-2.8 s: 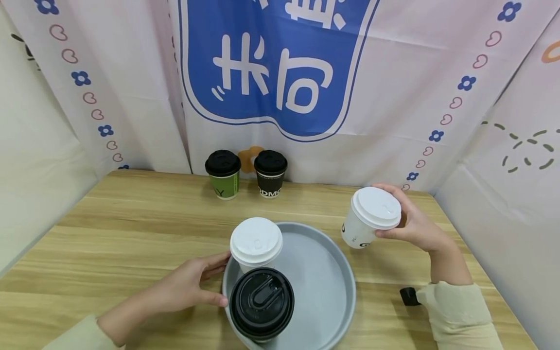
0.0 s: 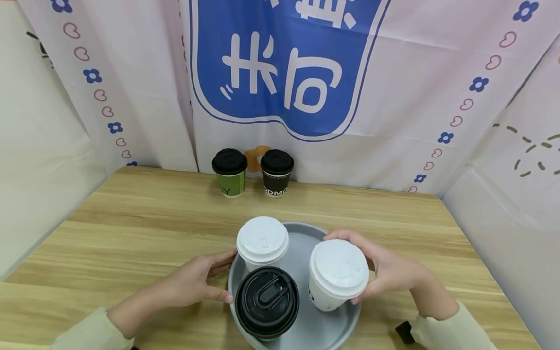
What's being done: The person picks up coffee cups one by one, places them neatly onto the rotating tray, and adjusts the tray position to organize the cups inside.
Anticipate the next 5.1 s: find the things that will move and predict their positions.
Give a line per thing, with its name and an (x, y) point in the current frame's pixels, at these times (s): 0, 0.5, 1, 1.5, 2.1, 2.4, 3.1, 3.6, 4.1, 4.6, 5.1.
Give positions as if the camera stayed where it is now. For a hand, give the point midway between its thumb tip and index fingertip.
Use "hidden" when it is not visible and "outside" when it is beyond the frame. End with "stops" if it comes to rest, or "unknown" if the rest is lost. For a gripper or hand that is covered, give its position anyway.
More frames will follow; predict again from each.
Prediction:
white cup with white lid: (336, 276) (330, 294) (329, 302) (331, 308) stops
right hand: (331, 268) (325, 287) (323, 298) (325, 305) (331, 291) (339, 274) (337, 238) (328, 247) stops

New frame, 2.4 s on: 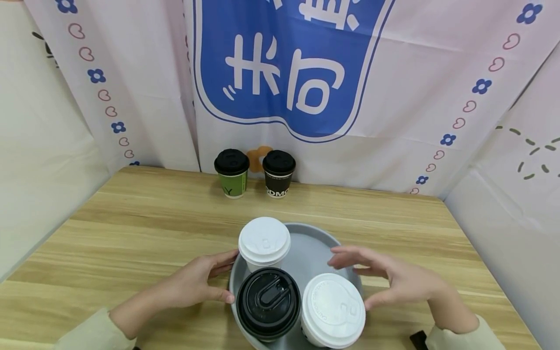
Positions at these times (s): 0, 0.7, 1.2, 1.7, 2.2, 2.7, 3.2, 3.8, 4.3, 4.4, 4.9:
right hand: (341, 275) (339, 239) (330, 248) stops

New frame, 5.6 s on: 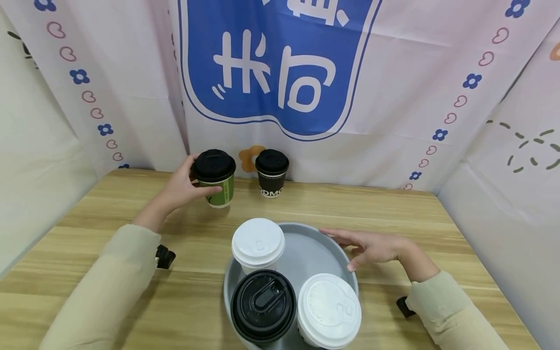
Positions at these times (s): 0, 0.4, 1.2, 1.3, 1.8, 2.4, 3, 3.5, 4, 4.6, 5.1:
white cup with white lid: (328, 311) (328, 311) (325, 312) (325, 313) (320, 315) (314, 316) (310, 316) (310, 316) (310, 316) (306, 316) (291, 315)
green cup with black lid: (216, 179) (217, 189) (219, 198) (220, 199) (215, 199) (210, 198) (207, 196) (209, 198) stops
left hand: (207, 171) (208, 182) (210, 190) (211, 190) (206, 190) (201, 188) (199, 187) (201, 188) stops

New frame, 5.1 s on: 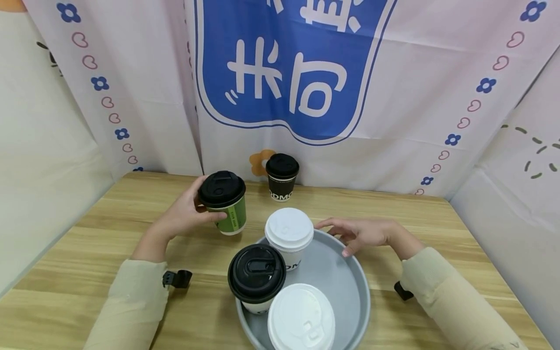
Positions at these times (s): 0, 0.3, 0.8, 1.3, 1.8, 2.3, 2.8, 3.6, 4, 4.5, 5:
white cup with white lid: (301, 319) (292, 317) (280, 311) (272, 304) (265, 295) (261, 285) (259, 279) (259, 279) (259, 278) (259, 266) (262, 258)
right hand: (319, 240) (327, 245) (339, 255) (345, 264) (347, 270) (349, 277) (351, 285) (344, 252) (342, 254) (348, 260) (353, 271)

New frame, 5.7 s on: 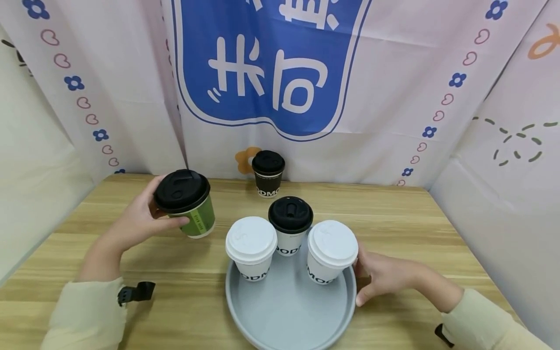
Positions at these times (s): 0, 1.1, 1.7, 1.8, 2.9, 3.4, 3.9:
green cup with black lid: (187, 203) (178, 224) (193, 245) (200, 252) (260, 294) (269, 301) (268, 302)
left hand: (178, 198) (169, 220) (183, 238) (189, 245) (252, 289) (261, 298) (261, 295)

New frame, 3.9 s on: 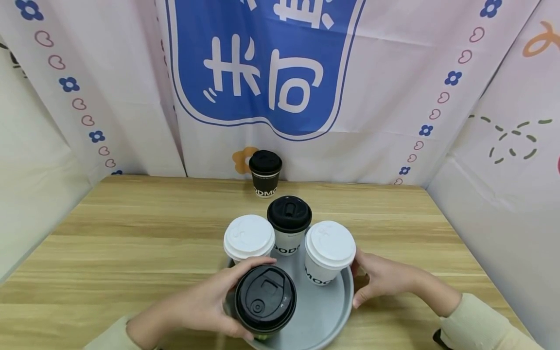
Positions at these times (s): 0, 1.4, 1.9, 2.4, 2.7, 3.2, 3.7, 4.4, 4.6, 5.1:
black cup with black lid: (265, 174) (265, 174) (265, 174) (265, 174) (265, 174) (265, 174) (266, 172) (260, 173) (256, 173) (245, 175)
left hand: (257, 295) (205, 215) (204, 178) (232, 165) (239, 162) (251, 161) (258, 163) (254, 165) (250, 164) (238, 166)

